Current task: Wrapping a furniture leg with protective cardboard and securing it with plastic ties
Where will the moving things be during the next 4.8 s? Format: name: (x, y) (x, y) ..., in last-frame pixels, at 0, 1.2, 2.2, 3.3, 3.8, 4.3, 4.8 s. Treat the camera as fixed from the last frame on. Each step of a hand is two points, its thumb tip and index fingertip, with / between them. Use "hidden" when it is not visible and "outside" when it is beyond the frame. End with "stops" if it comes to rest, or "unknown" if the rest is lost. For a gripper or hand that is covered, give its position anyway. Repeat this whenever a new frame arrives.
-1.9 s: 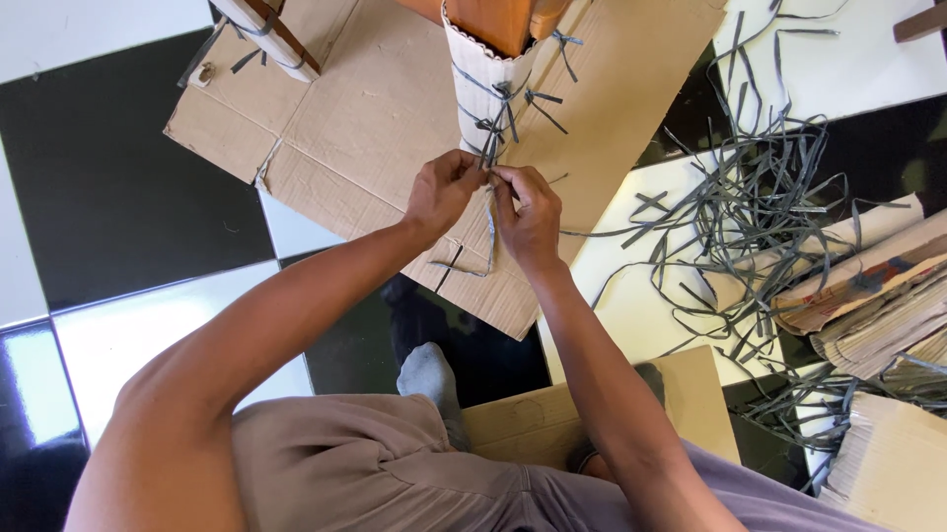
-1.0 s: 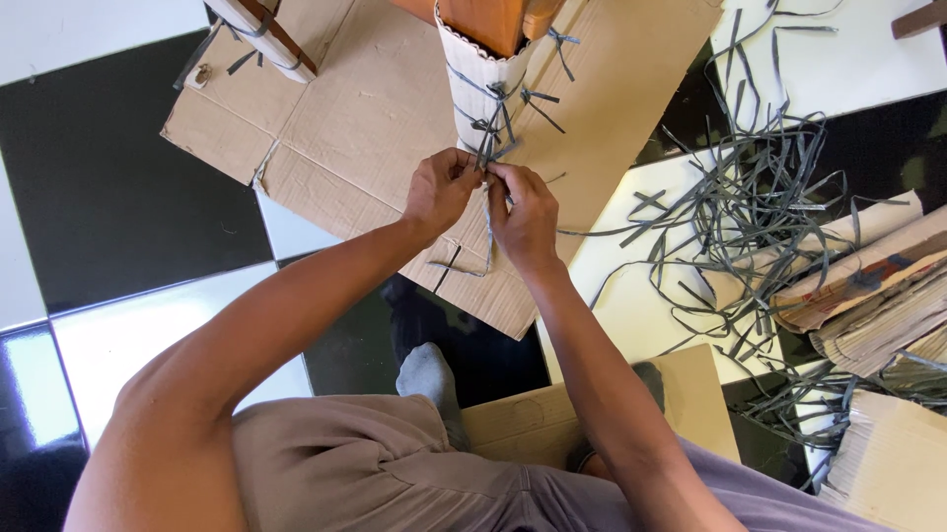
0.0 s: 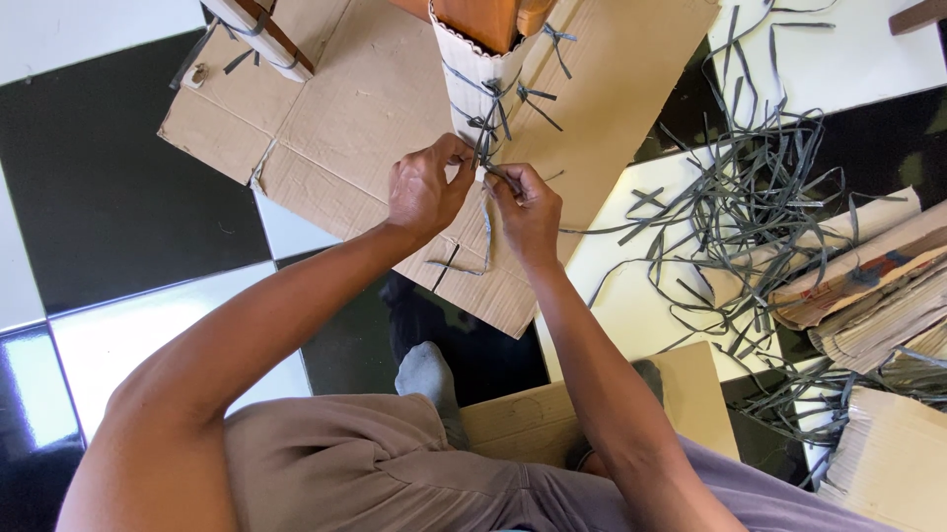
right hand: (490, 179)/(491, 174) (495, 181)/(494, 181) (486, 190)/(486, 189) (487, 192)/(488, 194) (484, 192)/(485, 193) (483, 177)/(483, 186) (502, 216)/(506, 215)

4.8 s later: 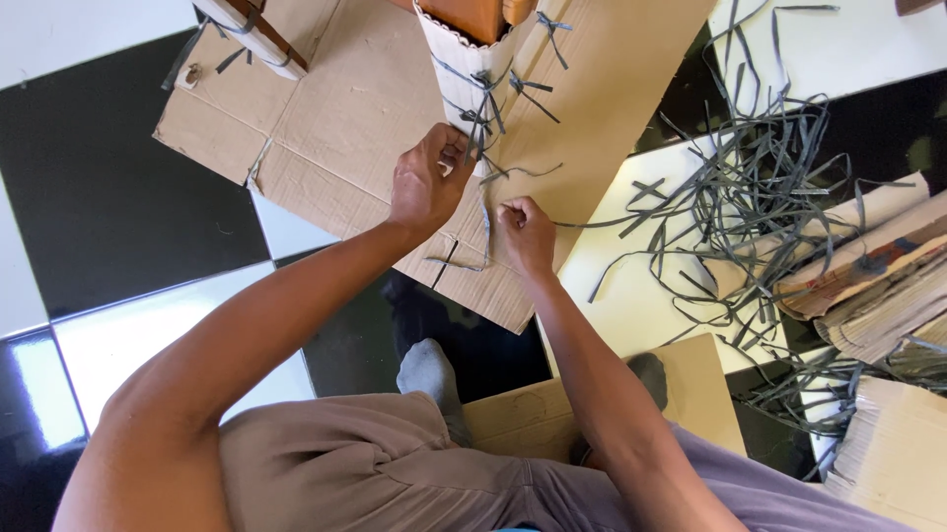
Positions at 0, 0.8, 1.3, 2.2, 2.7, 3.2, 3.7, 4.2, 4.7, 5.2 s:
dark gray plastic tie: (479, 154) (489, 178) stops
gray plastic tie: (487, 229) (470, 222) (478, 213) (584, 166) (509, 179) (511, 177) (520, 170) (493, 183) (472, 212) (478, 208)
left hand: (473, 150)/(467, 152) (462, 232)/(473, 215) (461, 212)/(464, 211) (456, 150)/(452, 147) (457, 169)/(465, 167) (450, 161)/(457, 153) (444, 170)/(445, 167) (446, 209)/(448, 202) (469, 218)/(465, 217) (476, 219)/(473, 213)
right hand: (500, 212)/(504, 211) (470, 234)/(472, 228) (487, 219)/(491, 206) (585, 180)/(582, 179) (521, 181)/(513, 178) (520, 179)/(515, 179) (541, 180)/(538, 179) (514, 211)/(514, 211) (468, 233)/(464, 231) (488, 231)/(482, 225)

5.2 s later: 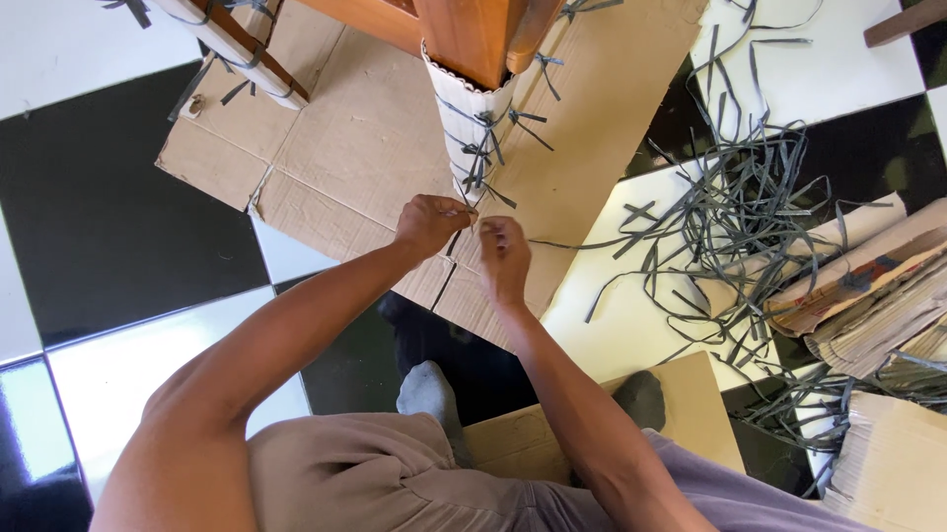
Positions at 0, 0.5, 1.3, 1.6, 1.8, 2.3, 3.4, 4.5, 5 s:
gray plastic tie: (471, 210) (463, 204) (466, 204) (467, 203) (471, 200) (469, 204) (480, 189) (479, 208) (479, 205)
left hand: (469, 222)/(467, 217) (468, 231)/(465, 224) (460, 208)/(461, 203) (455, 210)/(463, 199) (453, 208)/(460, 201) (457, 206)/(463, 195) (449, 197)/(456, 196) (470, 228)/(474, 221) (466, 230)/(475, 224)
right hand: (481, 233)/(475, 227) (462, 207)/(468, 206) (471, 221)/(466, 210) (476, 214)/(472, 213) (480, 213)/(478, 209) (474, 216)/(468, 209) (515, 198)/(515, 193) (487, 223)/(484, 220) (483, 210)/(478, 206)

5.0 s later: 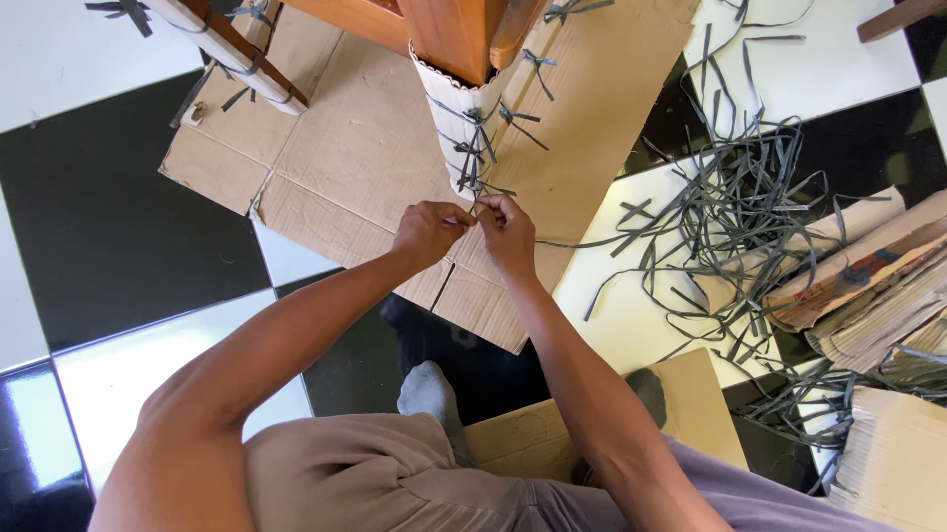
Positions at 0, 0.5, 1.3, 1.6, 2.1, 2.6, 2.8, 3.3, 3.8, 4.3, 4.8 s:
left hand: (463, 231)/(472, 225) (468, 217)/(470, 207) (461, 202)/(473, 204) (469, 206)/(470, 209) (469, 207)/(469, 213) (465, 215)/(468, 206) (464, 215)/(467, 208) (464, 203)/(459, 199) (465, 196)/(455, 197) (465, 195)/(458, 197) (456, 203)/(453, 194)
right hand: (479, 211)/(474, 207) (484, 214)/(477, 207) (484, 211)/(481, 209) (478, 214)/(476, 211) (483, 213)/(480, 205) (479, 216)/(474, 206) (479, 218)/(473, 208) (483, 219)/(482, 212) (473, 204)/(477, 209) (478, 206)/(482, 210) (480, 237)/(484, 232)

